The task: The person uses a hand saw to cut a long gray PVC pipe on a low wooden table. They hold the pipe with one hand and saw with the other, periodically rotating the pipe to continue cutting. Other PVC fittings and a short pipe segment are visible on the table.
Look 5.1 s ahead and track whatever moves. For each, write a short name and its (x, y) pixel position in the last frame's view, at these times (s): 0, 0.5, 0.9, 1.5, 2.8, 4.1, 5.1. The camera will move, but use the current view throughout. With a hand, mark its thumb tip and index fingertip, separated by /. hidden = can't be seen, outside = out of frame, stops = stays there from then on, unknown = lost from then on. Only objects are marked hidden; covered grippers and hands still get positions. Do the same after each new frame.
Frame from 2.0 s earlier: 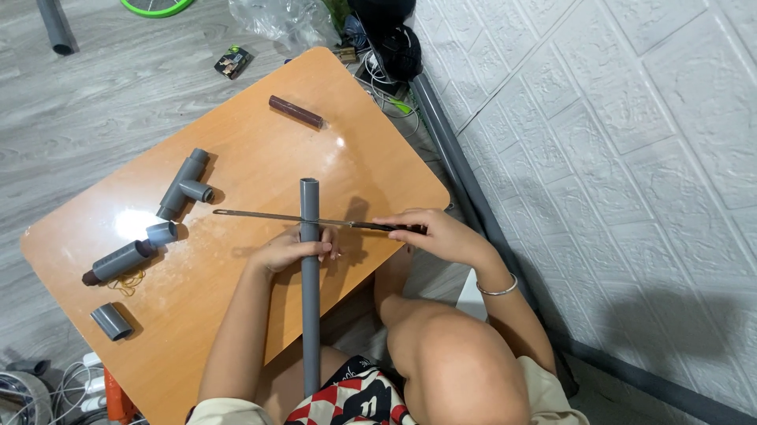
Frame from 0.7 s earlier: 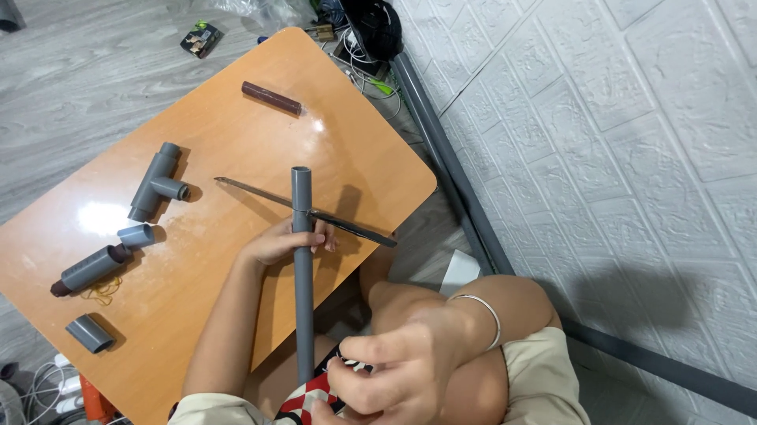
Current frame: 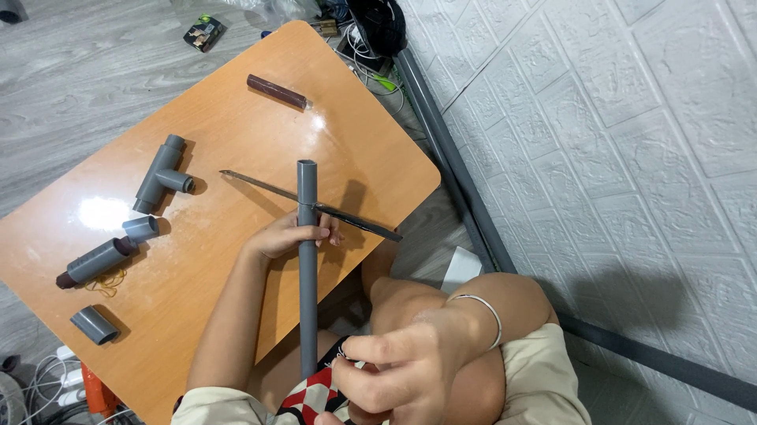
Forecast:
right hand: (341, 386)/(317, 415) (339, 361)/(325, 389) (335, 368)/(328, 393) (345, 374)/(343, 387) (343, 363)/(336, 379) (342, 370)/(325, 384) (339, 376)/(332, 385)

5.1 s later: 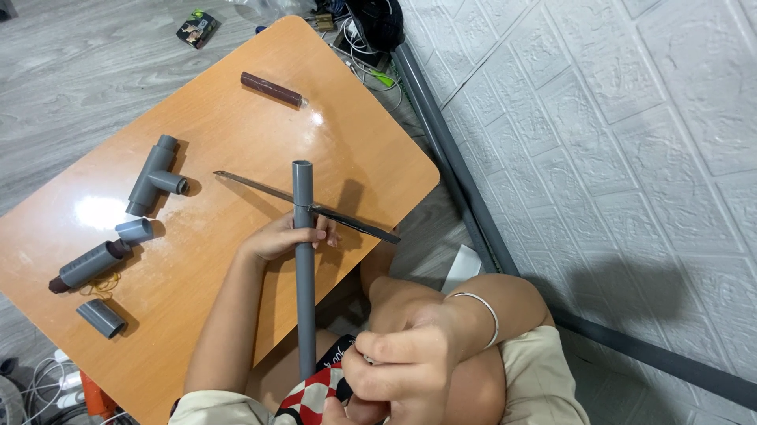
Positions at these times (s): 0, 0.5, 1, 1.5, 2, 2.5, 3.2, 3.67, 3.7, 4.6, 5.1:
hand saw with black handle: (307, 207) (307, 207) (307, 207) (307, 207) (307, 207) (307, 207) (280, 205) (294, 201) (294, 201) (319, 187) (347, 195)
left hand: (321, 236)/(317, 237) (321, 236)/(318, 237) (322, 237)/(318, 237) (324, 237)/(312, 242) (319, 237)/(316, 237) (320, 239)/(315, 240) (330, 231)/(317, 240) (329, 229)/(318, 241) (329, 229)/(317, 242) (316, 200)/(306, 209) (330, 205)/(323, 208)
right hand: (337, 383)/(330, 392) (343, 384)/(328, 395) (353, 366)/(330, 383) (344, 378)/(329, 389) (339, 389)/(364, 389) (356, 379)/(341, 395) (358, 244)/(359, 199) (354, 214)/(353, 204) (355, 214)/(355, 205) (378, 202)/(375, 207) (391, 207)/(394, 215)

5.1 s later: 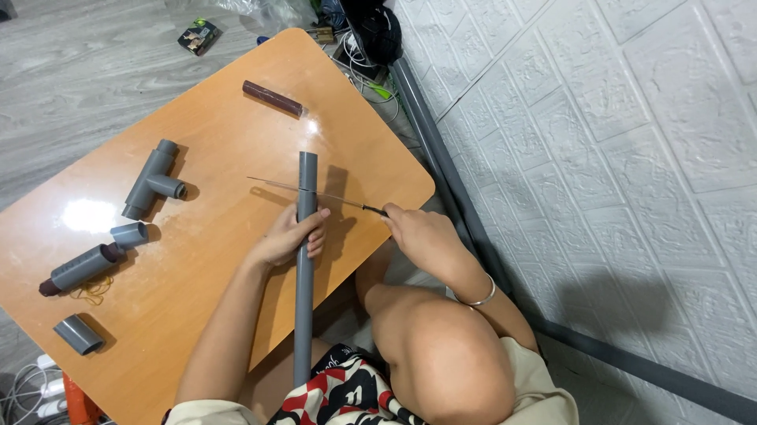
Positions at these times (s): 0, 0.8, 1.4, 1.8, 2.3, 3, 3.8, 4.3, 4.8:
long gray PVC pipe: (305, 270) (299, 271) (296, 272) (294, 271) (288, 271) (299, 271) (312, 269) (322, 277) (302, 273)
hand saw with black handle: (345, 202) (322, 190) (352, 200) (348, 198) (348, 196) (339, 195) (367, 196) (342, 201) (368, 204)
left hand: (329, 212)/(321, 214) (322, 210)/(322, 210) (313, 217)/(308, 206) (310, 212)/(306, 203) (313, 213)/(308, 204) (319, 214)/(316, 206) (318, 213)/(331, 189) (334, 228)/(339, 209) (297, 203)/(318, 202)
right hand: (389, 214)/(391, 222) (369, 205)/(371, 215) (394, 210)/(397, 218) (389, 209)/(393, 215) (384, 205)/(383, 199) (378, 203)/(374, 198) (415, 201)/(407, 203) (385, 205)/(379, 204) (419, 211)/(404, 213)

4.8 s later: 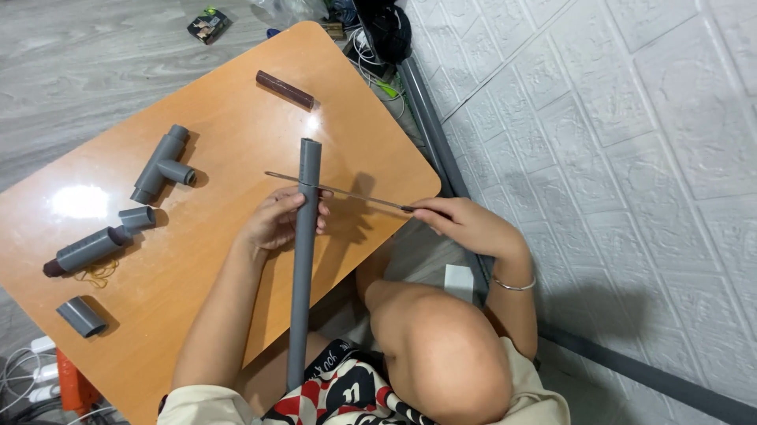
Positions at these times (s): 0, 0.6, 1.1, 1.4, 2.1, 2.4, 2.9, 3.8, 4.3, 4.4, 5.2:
long gray PVC pipe: (303, 266) (323, 275) (324, 273) (317, 265) (310, 257) (302, 260) (324, 256) (312, 255) (312, 255) (311, 270) (320, 274)
hand saw with black handle: (373, 199) (349, 197) (360, 202) (347, 188) (334, 177) (339, 182) (357, 173) (390, 192) (377, 186) (379, 198) (345, 194)
left hand: (301, 195)/(321, 195) (334, 213)/(343, 203) (335, 213)/(344, 202) (324, 203)/(334, 193) (313, 181)/(326, 175) (315, 180)/(323, 198) (333, 200)/(337, 210) (321, 203)/(333, 213) (321, 192)/(334, 203) (323, 198)/(333, 207) (336, 214)/(343, 218)
right hand: (424, 208)/(408, 210) (397, 210)/(384, 210) (408, 212)/(394, 210) (394, 200)/(385, 198) (378, 195)/(372, 194) (384, 197)/(375, 195) (401, 185)/(396, 185) (435, 207)/(430, 203) (419, 201)/(413, 194) (424, 211)/(416, 199) (390, 205)/(382, 195)

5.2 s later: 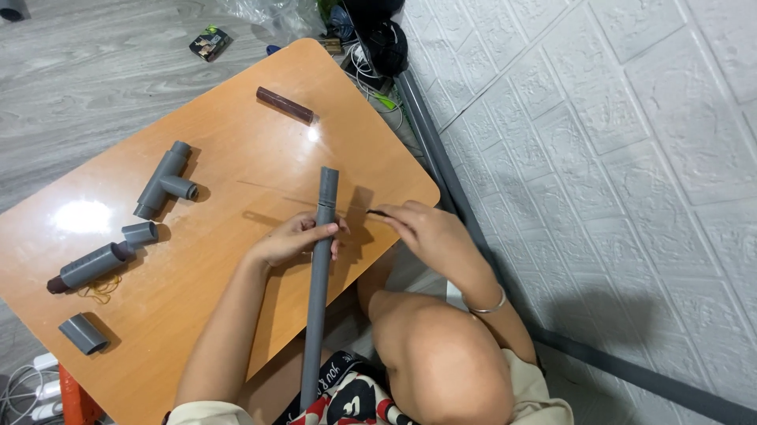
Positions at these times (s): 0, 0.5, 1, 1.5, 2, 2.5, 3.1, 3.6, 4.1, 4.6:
long gray PVC pipe: (319, 286) (312, 283) (309, 284) (322, 283) (318, 269) (314, 273) (314, 273) (314, 273) stops
hand saw with black handle: (343, 207) (367, 215) (350, 215) (373, 219) (354, 190) (351, 194) (349, 192) (352, 193) (352, 193) (358, 202)
left hand: (335, 227)/(342, 230) (333, 223)/(332, 223) (335, 231)/(328, 241) (327, 228)/(342, 225) (317, 208)/(329, 196) (320, 212)/(331, 201) (319, 209)/(331, 198) (320, 209)/(332, 199) (320, 208)/(332, 198) (322, 215)/(333, 203)
right hand: (387, 218)/(379, 208) (413, 230)/(402, 219) (389, 227)/(381, 220) (414, 231)/(404, 222) (390, 204)/(385, 196) (376, 202)/(389, 210) (376, 201)/(391, 210) (375, 202)/(394, 210) (377, 201)/(395, 210) (388, 211)/(386, 218)

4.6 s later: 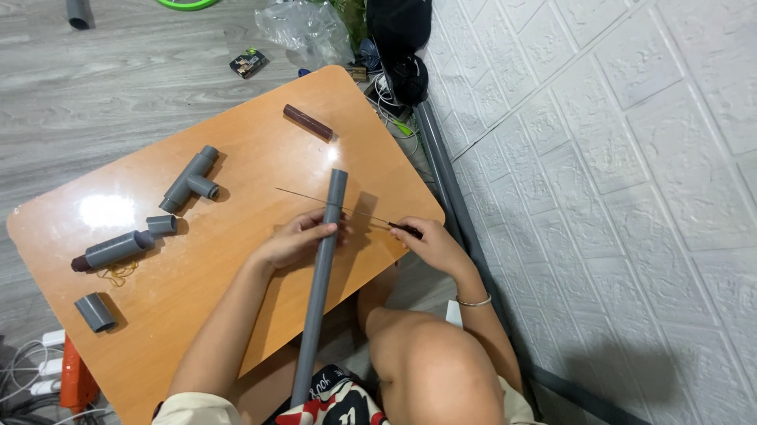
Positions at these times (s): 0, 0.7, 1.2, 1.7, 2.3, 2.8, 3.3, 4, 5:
long gray PVC pipe: (319, 288) (295, 275) (260, 276) (189, 268) (206, 272) stops
hand saw with black handle: (368, 217) (348, 187) (341, 187) stops
dark brown sanding stick: (307, 122) (307, 122) (307, 121) (306, 127) (290, 193) (292, 202) stops
short gray PVC pipe piece: (162, 224) (162, 224) (162, 224) (162, 224) (159, 221) (258, 200) (259, 201) (257, 202) (265, 201)
left hand: (333, 226)/(344, 216) (312, 205)/(317, 196) (306, 188)/(285, 163) (323, 192)/(304, 164) (182, 215)/(148, 201) (268, 212)/(258, 192) (269, 210)/(261, 189) (266, 207)/(258, 188) (269, 215)/(262, 190)
right hand: (396, 228)/(394, 235) (379, 209)/(380, 196) (313, 131)/(318, 109) (312, 138)/(314, 125) (292, 205)/(292, 186) (299, 211)/(283, 186) stops

